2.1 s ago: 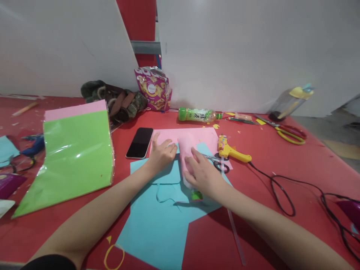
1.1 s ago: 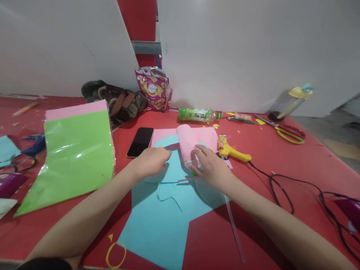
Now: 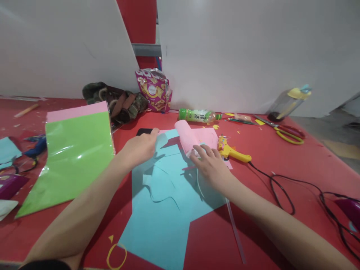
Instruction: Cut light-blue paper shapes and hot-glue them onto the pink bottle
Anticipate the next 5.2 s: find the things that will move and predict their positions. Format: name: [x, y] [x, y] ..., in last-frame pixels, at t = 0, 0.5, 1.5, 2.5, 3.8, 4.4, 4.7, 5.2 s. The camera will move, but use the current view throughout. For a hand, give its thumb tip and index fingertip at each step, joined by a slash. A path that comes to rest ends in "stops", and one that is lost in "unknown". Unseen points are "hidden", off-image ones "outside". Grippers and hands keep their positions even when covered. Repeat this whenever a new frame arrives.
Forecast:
light-blue paper wing cutout: [209, 192] [209, 192] [209, 192] [214, 177] [203, 196] [192, 194] stops
light-blue paper wing cutout: [163, 185] [163, 185] [163, 185] [180, 199] [176, 203] stops
right hand: [204, 163]/[191, 157] [195, 172]/[188, 169] [198, 167]/[189, 157] [216, 157]/[211, 160] [203, 177]/[198, 179] [199, 176]/[196, 179] stops

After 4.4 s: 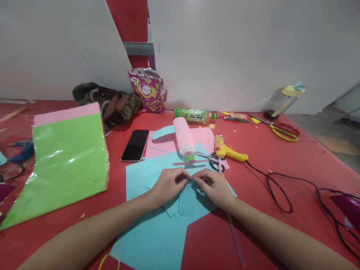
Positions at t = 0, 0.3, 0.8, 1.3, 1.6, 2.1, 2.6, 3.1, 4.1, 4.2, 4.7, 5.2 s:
left hand: [186, 179]/[191, 180] [185, 179]/[190, 180] [192, 178]/[192, 180] [192, 177]/[193, 179] [191, 177]/[193, 180] [191, 177]/[193, 181] [192, 179]/[193, 181] [191, 176]/[192, 181] [190, 171]/[184, 183] [188, 167]/[186, 179] [190, 173]/[189, 180] [192, 179]/[192, 186]
right hand: [195, 177]/[193, 180] [194, 178]/[192, 180] [195, 178]/[193, 181] [194, 177]/[192, 179] [195, 177]/[192, 181] [195, 177]/[193, 182] [195, 178]/[194, 183] [197, 176]/[193, 180] [199, 177]/[199, 185] [200, 176]/[201, 185] [198, 177]/[193, 178] [196, 179]/[192, 184]

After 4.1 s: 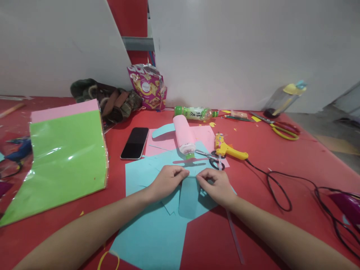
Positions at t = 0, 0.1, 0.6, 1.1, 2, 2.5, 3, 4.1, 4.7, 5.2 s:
light-blue paper wing cutout: [188, 197] [190, 196] [188, 195] [188, 201] [189, 201] [190, 202] [185, 202] [189, 209] [191, 194] [187, 195]
left hand: [190, 169]/[184, 181] [188, 165]/[186, 177] [190, 172]/[189, 178] [192, 177]/[192, 184] [190, 179]/[191, 184] [190, 183]/[189, 186] [187, 177]/[188, 184] [192, 185]/[193, 190] [178, 171]/[178, 178] [163, 180]/[162, 177]
right hand: [199, 175]/[199, 183] [200, 174]/[201, 183] [198, 175]/[193, 176] [196, 177]/[192, 182] [195, 180]/[194, 187] [196, 186]/[204, 197] [199, 184]/[201, 192] [197, 185]/[198, 192] [202, 175]/[208, 184] [202, 174]/[198, 179]

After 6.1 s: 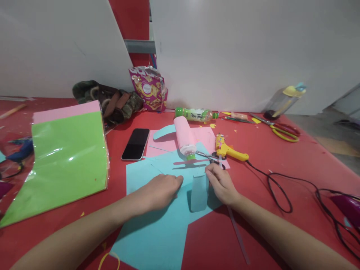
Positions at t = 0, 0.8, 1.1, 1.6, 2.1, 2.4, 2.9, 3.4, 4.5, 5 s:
light-blue paper wing cutout: [200, 193] [193, 195] [195, 197] [202, 211] stops
light-blue paper wing cutout: hidden [184, 165] [172, 182] [181, 193] [191, 209] [193, 202] [185, 209] [184, 200] [185, 204] [185, 205]
left hand: [173, 191]/[176, 191] [179, 164]/[176, 158] [176, 162]/[180, 159] [184, 174]/[184, 171] [190, 184]/[189, 184] [193, 179]/[193, 185] [192, 182]/[196, 188] [190, 178]/[197, 182] [191, 182]/[194, 186] [192, 183]/[194, 186]
right hand: [207, 171]/[207, 178] [203, 172]/[203, 179] [202, 174]/[203, 182] [201, 176]/[197, 176] [200, 183]/[197, 188] [201, 184]/[195, 187] [199, 186]/[195, 189] [195, 182]/[196, 184] [196, 182]/[194, 186] [195, 184]/[195, 187]

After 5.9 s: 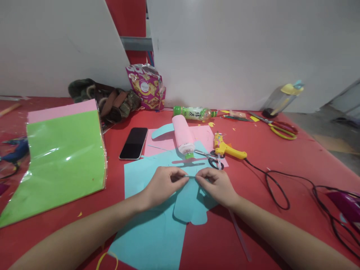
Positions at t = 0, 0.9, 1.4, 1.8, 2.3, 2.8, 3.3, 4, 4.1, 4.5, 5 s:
light-blue paper wing cutout: [185, 200] [184, 207] [181, 197] [186, 205] [186, 205] [180, 217] [180, 214] [182, 213] [182, 213] [186, 203] [183, 206]
left hand: [188, 178]/[189, 180] [190, 184]/[191, 191] [185, 175]/[185, 182] [190, 183]/[192, 190] [191, 181]/[191, 181] [191, 192]/[191, 197] [190, 187]/[190, 193] [191, 187]/[189, 193] [190, 186]/[189, 192] [187, 174]/[186, 184] [190, 182]/[190, 186]
right hand: [198, 176]/[197, 181] [195, 183]/[195, 189] [201, 174]/[202, 179] [196, 183]/[198, 191] [198, 182]/[199, 190] [201, 195]/[202, 202] [196, 189]/[196, 194] [199, 189]/[199, 195] [200, 188]/[199, 194] [203, 184]/[204, 191] [202, 184]/[203, 191]

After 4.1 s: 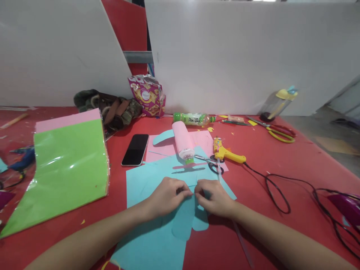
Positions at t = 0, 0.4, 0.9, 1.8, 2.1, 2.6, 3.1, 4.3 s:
light-blue paper wing cutout: [200, 216] [200, 216] [200, 216] [200, 216] [199, 208] [191, 202] [199, 200] [199, 200]
light-blue paper wing cutout: [183, 218] [186, 209] [184, 211] [179, 186] [176, 194] [172, 193] [170, 199] [168, 188]
left hand: [190, 191]/[190, 197] [187, 180]/[186, 189] [190, 187]/[190, 191] [179, 171]/[175, 171] [182, 173]/[173, 177] [188, 182]/[175, 178] [185, 181]/[176, 178] [176, 167]/[168, 165]
right hand: [199, 193]/[199, 199] [203, 189]/[204, 196] [202, 189]/[202, 196] [196, 182]/[194, 187] [198, 178]/[196, 183] [198, 178]/[195, 177] [217, 161]/[216, 157] [221, 164]/[221, 163]

